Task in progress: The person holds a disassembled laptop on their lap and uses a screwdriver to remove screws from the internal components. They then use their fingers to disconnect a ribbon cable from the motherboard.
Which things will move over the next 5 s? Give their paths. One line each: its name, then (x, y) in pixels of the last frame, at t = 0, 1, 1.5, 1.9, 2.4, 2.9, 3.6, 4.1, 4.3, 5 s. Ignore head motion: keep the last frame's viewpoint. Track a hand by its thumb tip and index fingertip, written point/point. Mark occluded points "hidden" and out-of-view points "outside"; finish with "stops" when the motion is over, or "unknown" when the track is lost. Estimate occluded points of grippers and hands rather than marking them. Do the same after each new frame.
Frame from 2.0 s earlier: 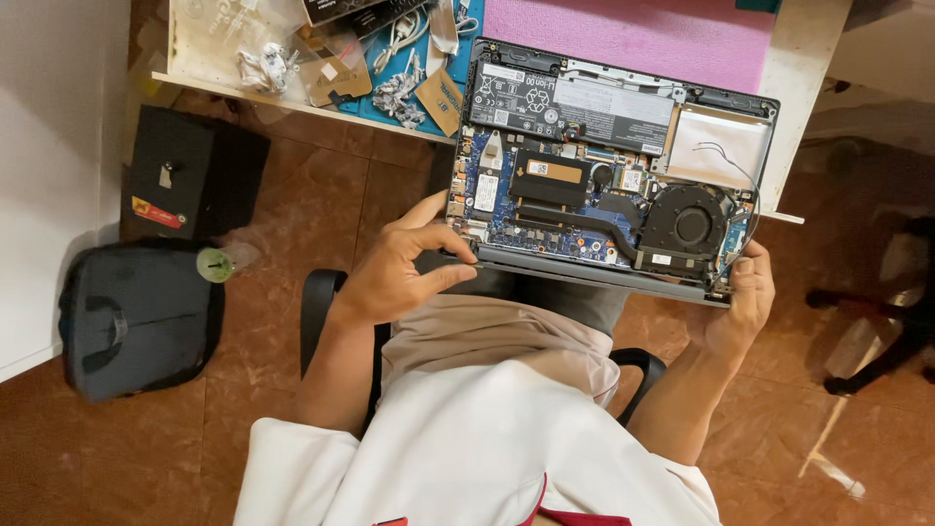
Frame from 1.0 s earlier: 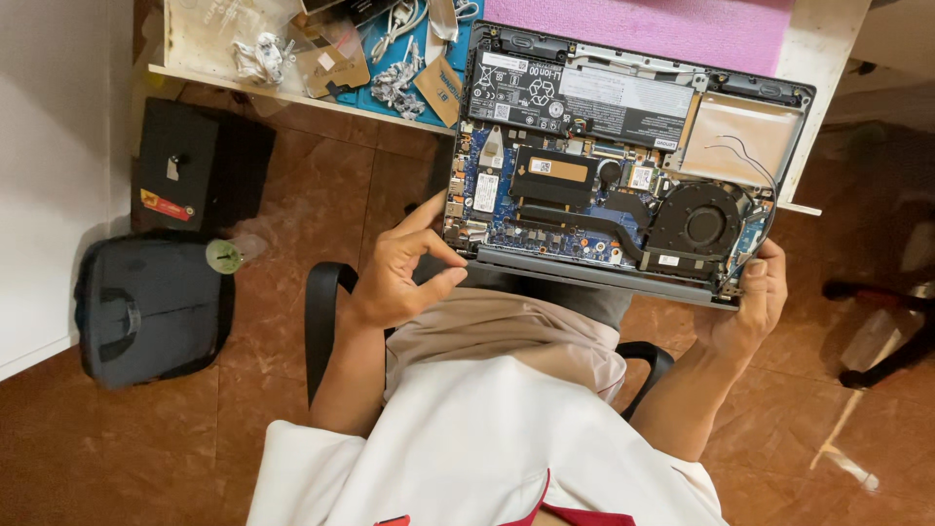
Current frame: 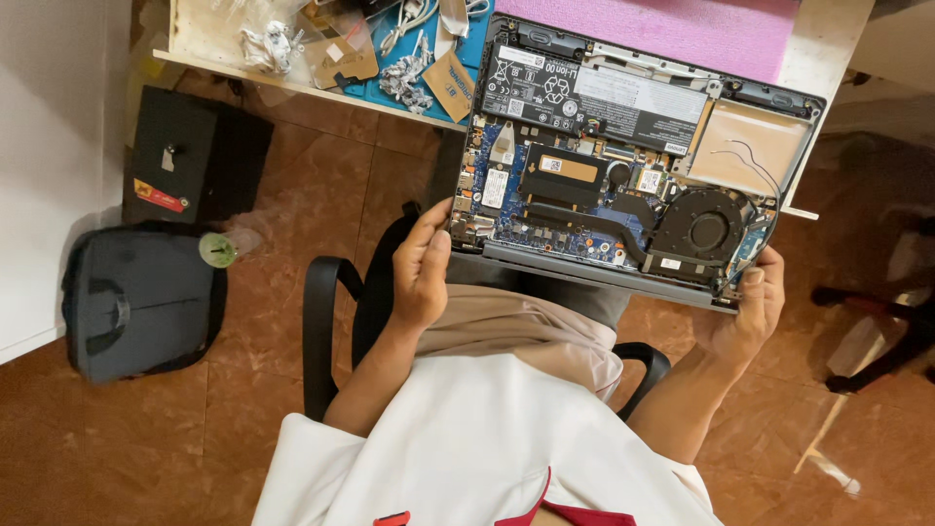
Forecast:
laptop base with exposed motherboard: (631, 158) (636, 158) (623, 167) (622, 169) (624, 168) (625, 168) (636, 151) (640, 155) (642, 154) (639, 125)
left hand: (442, 235)/(454, 199) (443, 240)/(456, 200) (443, 253)/(455, 245) (438, 253)/(450, 259) (443, 236)/(439, 266) (444, 234)/(449, 268) (445, 225)/(470, 231) (454, 217)/(475, 199) (458, 216)/(478, 198) (470, 219)/(473, 174)
right hand: (760, 272)/(750, 244) (759, 276)/(752, 249) (753, 275)/(749, 252) (756, 275)/(751, 252) (757, 275)/(747, 255) (759, 275)/(748, 250) (756, 275)/(750, 251) (770, 271)/(763, 247) (774, 269)/(763, 242) (765, 219)/(762, 200)

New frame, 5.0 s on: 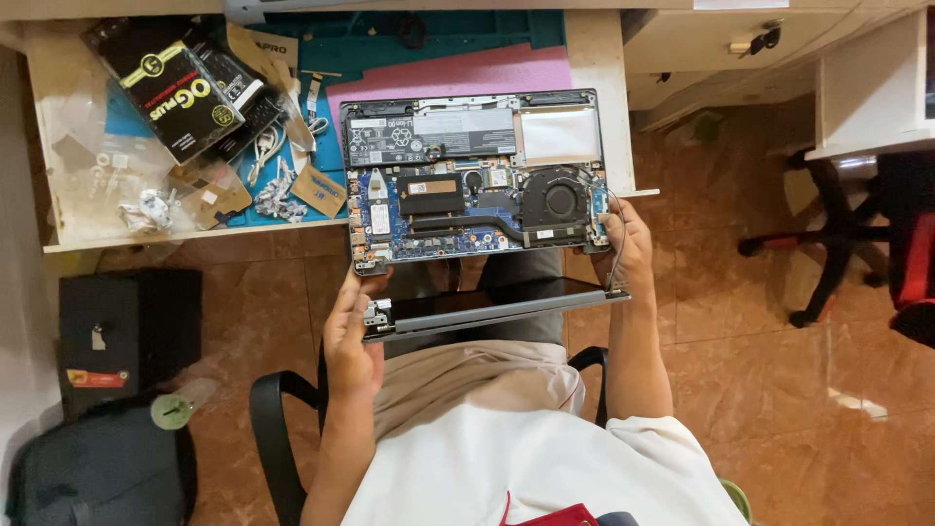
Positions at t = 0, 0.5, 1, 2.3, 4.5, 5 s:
laptop base with exposed motherboard: (473, 178) (465, 166) (460, 163) stops
left hand: (362, 300)/(355, 261) (368, 301)/(353, 259) (367, 302)/(340, 258) (369, 297)/(342, 252) stops
right hand: (606, 215)/(600, 201) (606, 197)/(595, 184) (598, 196)/(596, 173) (591, 220)/(600, 188) outside unknown

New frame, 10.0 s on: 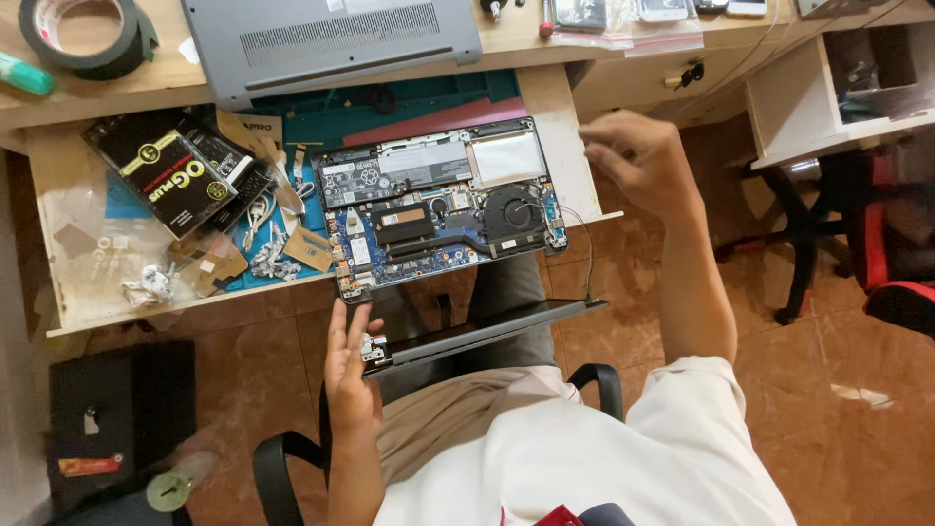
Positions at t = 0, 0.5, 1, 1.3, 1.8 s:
laptop screen assembly: (479, 329) (478, 333) (484, 351) (483, 376) (454, 327)
left hand: (356, 340)/(339, 304) (362, 346)/(336, 307) (367, 374)/(348, 339) (371, 384)/(357, 366) (366, 339)/(346, 322)
right hand: (583, 152)/(579, 133) (643, 273)/(611, 275) (605, 306)/(575, 314) (583, 340)/(569, 339) (552, 317)/(554, 291)

